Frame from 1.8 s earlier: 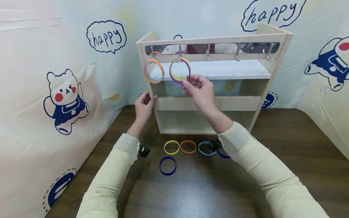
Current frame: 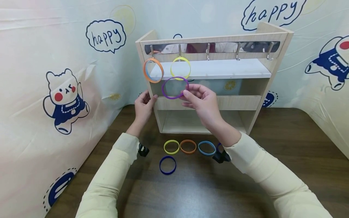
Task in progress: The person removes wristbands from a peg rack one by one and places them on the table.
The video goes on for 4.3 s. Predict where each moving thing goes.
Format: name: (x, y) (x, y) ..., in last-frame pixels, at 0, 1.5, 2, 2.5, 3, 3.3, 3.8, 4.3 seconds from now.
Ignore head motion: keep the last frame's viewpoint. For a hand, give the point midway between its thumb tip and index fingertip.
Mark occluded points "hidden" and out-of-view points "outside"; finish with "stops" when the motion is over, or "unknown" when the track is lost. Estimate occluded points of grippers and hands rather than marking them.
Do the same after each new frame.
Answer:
purple wristband: (176, 88) (182, 137) (187, 149) (189, 159) (188, 164) stops
right hand: (179, 89) (185, 134) (190, 146) (191, 157) (191, 160) (190, 161) (189, 162) (188, 163)

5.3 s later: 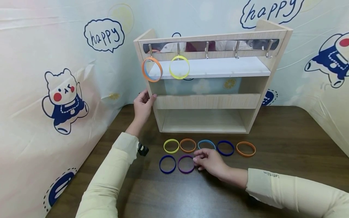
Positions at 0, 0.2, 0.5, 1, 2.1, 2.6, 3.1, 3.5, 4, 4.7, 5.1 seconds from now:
right hand: (189, 157) (187, 151) (187, 139) (186, 118) (185, 76) (182, 73) (179, 74) (178, 74) (181, 70) (182, 69) (185, 75)

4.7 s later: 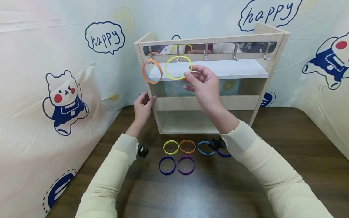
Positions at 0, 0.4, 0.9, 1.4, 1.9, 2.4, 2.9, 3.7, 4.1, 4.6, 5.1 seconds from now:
yellow wristband: (179, 68) (181, 74) (187, 92) (194, 109) (201, 123) (205, 137) (205, 149) (208, 163) (208, 165) stops
right hand: (182, 71) (185, 77) (191, 92) (198, 109) (205, 123) (208, 138) (209, 149) (211, 161) (211, 163) (209, 165) (209, 166)

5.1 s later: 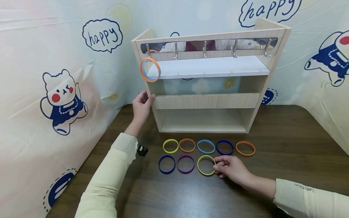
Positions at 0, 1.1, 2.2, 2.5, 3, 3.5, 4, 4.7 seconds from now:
right hand: (208, 165) (209, 159) (188, 118) (178, 108) (163, 91) (156, 80) (151, 78) (149, 77)

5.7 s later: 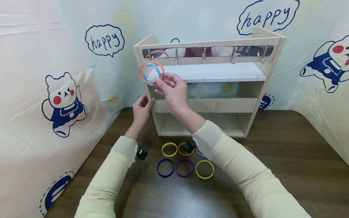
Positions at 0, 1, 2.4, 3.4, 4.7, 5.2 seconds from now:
orange wristband: (151, 72) (172, 97) (204, 130) (221, 154) (226, 170) (226, 170)
right hand: (153, 77) (175, 97) (208, 128) (225, 153) (229, 169) (229, 169)

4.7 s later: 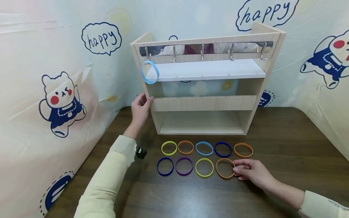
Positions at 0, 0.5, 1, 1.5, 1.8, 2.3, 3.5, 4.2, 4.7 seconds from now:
right hand: (228, 167) (228, 167) (228, 168) (229, 163) (225, 152) (212, 131) (170, 86) (154, 79) (147, 80)

